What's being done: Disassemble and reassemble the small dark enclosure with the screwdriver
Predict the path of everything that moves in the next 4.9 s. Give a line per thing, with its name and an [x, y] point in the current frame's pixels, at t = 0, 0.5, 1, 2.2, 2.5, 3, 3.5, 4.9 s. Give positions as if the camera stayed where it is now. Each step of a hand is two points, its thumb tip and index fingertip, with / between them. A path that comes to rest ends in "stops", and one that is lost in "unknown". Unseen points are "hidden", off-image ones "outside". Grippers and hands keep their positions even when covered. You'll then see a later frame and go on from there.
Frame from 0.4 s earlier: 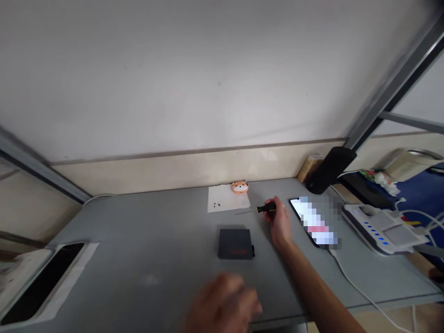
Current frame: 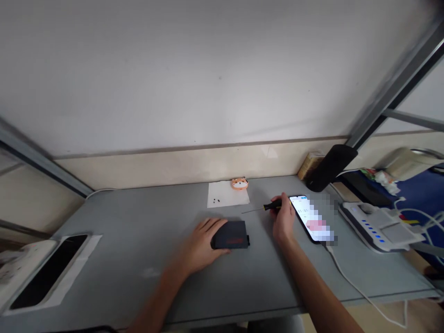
black screwdriver with yellow cap: [272, 205] [266, 218] [249, 226] [250, 209] [248, 209] [244, 201] [240, 198] [249, 196]
dark gray enclosure lid with red lettering: [232, 234] [232, 221] [230, 223] [250, 223] stops
left hand: [225, 246]/[229, 222] [230, 236]/[232, 214] [228, 246]/[231, 211] [228, 235]/[229, 215] [229, 238]/[234, 217] [229, 236]/[234, 226] stops
right hand: [281, 190]/[274, 201] [269, 200]/[265, 217] [251, 217]/[243, 227] [249, 194]/[249, 209] [246, 197]/[246, 206] [250, 190]/[241, 192] [244, 180]/[242, 188] [251, 185]/[251, 192]

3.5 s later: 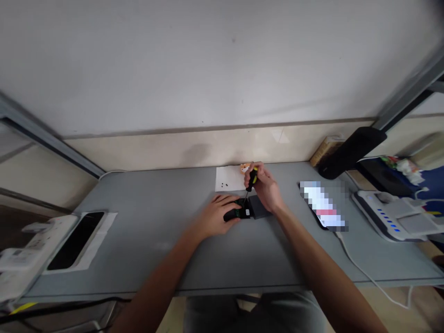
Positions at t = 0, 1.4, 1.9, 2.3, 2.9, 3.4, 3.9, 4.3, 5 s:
black screwdriver with yellow cap: [251, 181] [261, 180] [259, 179] [259, 181] [255, 185] [254, 185] [257, 186] [254, 186] [281, 175]
left hand: [238, 217]/[242, 211] [238, 217]/[242, 210] [237, 217]/[243, 208] [237, 217]/[243, 205] [238, 218]/[243, 200] [238, 217]/[242, 201] [225, 204]/[236, 196] [228, 206]/[232, 206] [242, 185]/[241, 186]
right hand: [258, 163]/[253, 172] [265, 168]/[262, 176] [262, 168]/[260, 174] [265, 164]/[257, 179] [262, 168]/[253, 184] [261, 169]/[251, 186] [263, 165]/[254, 186] [258, 168]/[252, 187] [286, 162]/[286, 169]

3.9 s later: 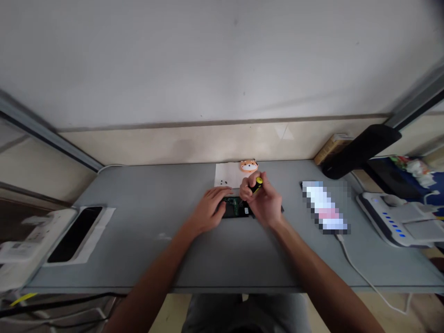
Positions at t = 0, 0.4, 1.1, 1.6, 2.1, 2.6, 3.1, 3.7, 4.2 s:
black screwdriver with yellow cap: [256, 188] [253, 188] [282, 175] [279, 178] [283, 177] [284, 175] [274, 180] [267, 180] [264, 181]
green circuit board with black connector: [239, 207] [238, 207] [238, 207] [242, 205] [239, 205] [252, 239] [248, 232] stops
left hand: [224, 203]/[235, 195] [227, 205]/[230, 205] [242, 184]/[241, 185] [245, 206]/[247, 186] [239, 212]/[242, 194] [254, 249]/[257, 226] [226, 189]/[228, 191] [219, 197]/[226, 198] [216, 193]/[223, 196]
right hand: [264, 165]/[253, 188] [258, 168]/[251, 188] [289, 162]/[288, 169] [287, 167]/[289, 171] [288, 168]/[290, 170] [292, 163]/[289, 170] [280, 164]/[277, 175] [272, 169]/[268, 180] [267, 169]/[265, 182]

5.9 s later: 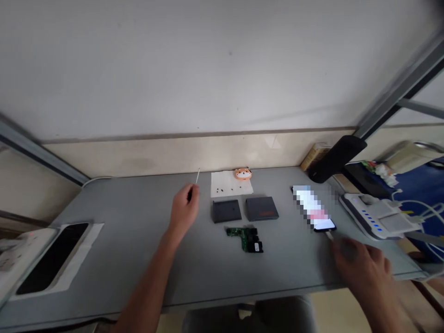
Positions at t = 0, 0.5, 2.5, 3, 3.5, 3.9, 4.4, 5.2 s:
black screwdriver with yellow cap: [190, 194] [192, 194] [193, 195] [192, 196] [208, 205] [219, 203] [301, 173] [256, 197]
white charging cable: [332, 240] [344, 234] outside hidden hidden hidden hidden hidden
left hand: [198, 187]/[197, 199] [196, 188]/[192, 200] [197, 190]/[194, 201] [195, 189]/[193, 200] [208, 191]/[208, 200] [207, 185]/[213, 192] [216, 205]/[222, 202] [212, 201]/[217, 201]
right hand: [331, 236]/[342, 236] [332, 230]/[332, 230] outside/[439, 189] unknown

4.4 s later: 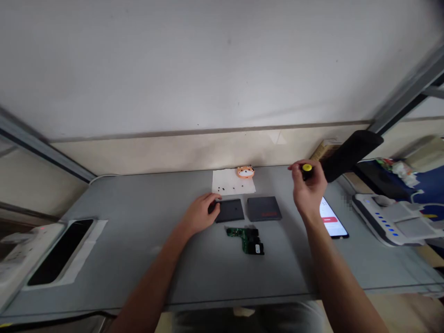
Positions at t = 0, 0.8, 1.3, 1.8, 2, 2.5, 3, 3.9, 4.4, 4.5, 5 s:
black screwdriver with yellow cap: [305, 172] [258, 197] [259, 196] [266, 192] [260, 195] [258, 196] [257, 195] [267, 207] [259, 225] [254, 197] [242, 213]
dark gray enclosure lid with red lettering: [264, 208] [254, 207] [256, 208] [264, 205] [258, 207] stops
green circuit board with black connector: [248, 239] [248, 239] [248, 239] [248, 239] [248, 239] [248, 239] [248, 239] [248, 239] [241, 219] [239, 195] [229, 209]
left hand: [216, 204]/[222, 201] [212, 200]/[218, 199] [212, 199]/[218, 199] [208, 198]/[213, 195] [208, 198]/[213, 196] [212, 197]/[214, 200] [214, 199]/[217, 201] [209, 199]/[216, 200] [208, 206]/[212, 207] stops
right hand: [294, 164]/[294, 167] [246, 200]/[243, 197] [245, 201]/[245, 199] [254, 196]/[254, 194] [247, 198]/[247, 197] [248, 196]/[246, 197] [250, 193]/[246, 194] [252, 202]/[249, 204] [241, 231]/[238, 216] [237, 209]/[238, 196] [230, 217]/[230, 210]

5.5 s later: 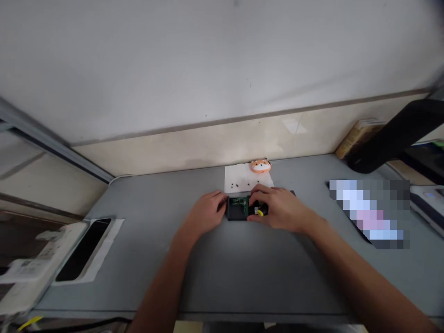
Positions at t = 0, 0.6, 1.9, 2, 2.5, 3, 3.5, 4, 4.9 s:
black screwdriver with yellow cap: [264, 210] [262, 210] [283, 177] [284, 176] [284, 175] [288, 176] [285, 179] [281, 186] [277, 195]
dark enclosure base tray: [241, 208] [240, 209] [246, 209] [247, 209] stops
tiny black screw: [258, 182] [258, 182] [258, 182] [258, 182] [251, 179] [253, 185] [250, 194] hidden hidden
left hand: [222, 204]/[227, 207] [224, 205]/[226, 211] [252, 217]/[252, 195] [252, 218]/[252, 195] [252, 218]/[253, 200] [252, 220]/[244, 211] [253, 221]/[244, 211] [253, 223]/[247, 212] [255, 223]/[248, 211]
right hand: [249, 217]/[248, 207] [250, 219]/[250, 209] [288, 162]/[284, 176] [288, 162]/[284, 176] [291, 162]/[282, 174] [296, 153]/[287, 171] [293, 154]/[283, 176] [283, 162]/[281, 184] [275, 173]/[277, 192]

